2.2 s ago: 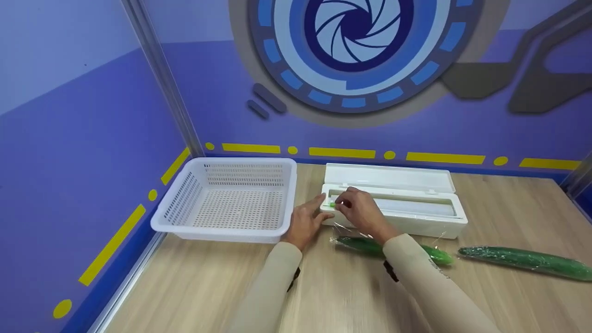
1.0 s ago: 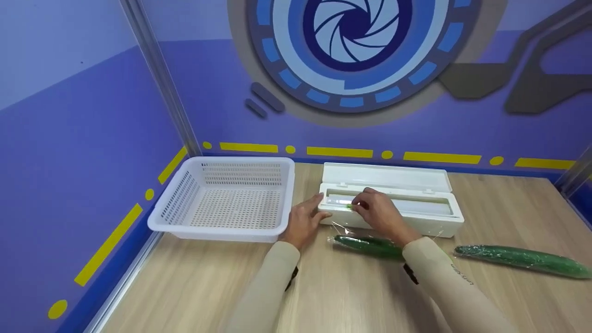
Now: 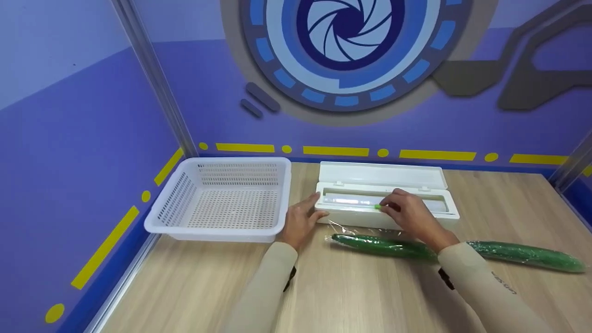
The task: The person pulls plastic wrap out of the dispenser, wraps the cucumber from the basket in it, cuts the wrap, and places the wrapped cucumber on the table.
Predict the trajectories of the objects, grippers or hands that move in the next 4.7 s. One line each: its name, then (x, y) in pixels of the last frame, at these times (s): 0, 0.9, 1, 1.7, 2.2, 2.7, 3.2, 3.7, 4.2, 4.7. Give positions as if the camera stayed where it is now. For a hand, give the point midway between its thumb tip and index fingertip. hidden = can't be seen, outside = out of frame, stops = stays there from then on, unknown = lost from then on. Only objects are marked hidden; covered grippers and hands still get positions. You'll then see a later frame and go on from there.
green slide cutter: (377, 206) (382, 207) (382, 207) (385, 208) (388, 208) (410, 209) (412, 210) (415, 210) (417, 210) (420, 210)
right hand: (383, 212) (389, 212) (389, 212) (391, 213) (394, 213) (415, 215) (418, 215) (420, 215) stops

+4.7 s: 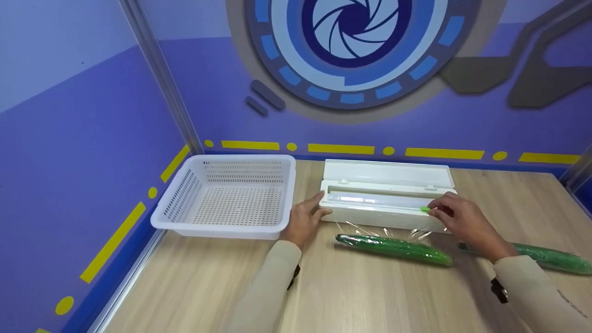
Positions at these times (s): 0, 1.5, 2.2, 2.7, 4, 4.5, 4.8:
green slide cutter: (426, 209) (458, 213) hidden hidden (458, 211) stops
left hand: (330, 204) (329, 203) (330, 204) (330, 204) (339, 218) stops
right hand: (430, 215) (463, 216) (450, 222) (452, 222) (451, 229) (450, 231) (452, 235)

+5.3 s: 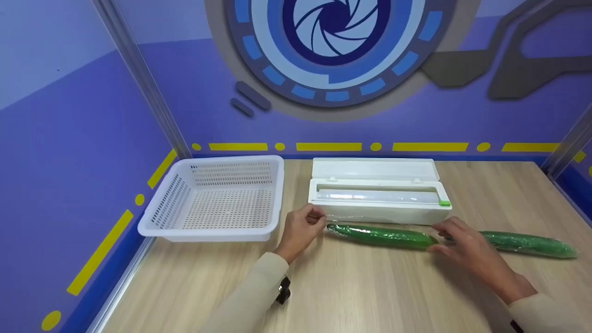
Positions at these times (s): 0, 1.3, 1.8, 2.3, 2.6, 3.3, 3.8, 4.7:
left hand: (328, 221) (327, 233) (338, 248) (338, 245) (332, 237) stops

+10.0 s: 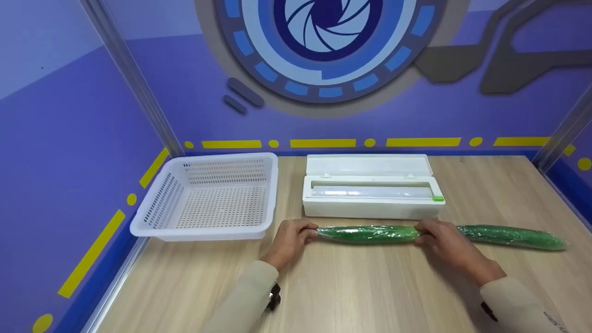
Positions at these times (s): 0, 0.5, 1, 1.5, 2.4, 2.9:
plastic-wrapped cucumber with yellowish tip: (368, 235) (368, 235) (368, 235) (372, 240) (390, 247) (410, 253)
left hand: (321, 234) (322, 234) (321, 235) (324, 239) (340, 245) (357, 251)
right hand: (416, 240) (416, 239) (417, 241) (422, 244) (441, 249) (463, 258)

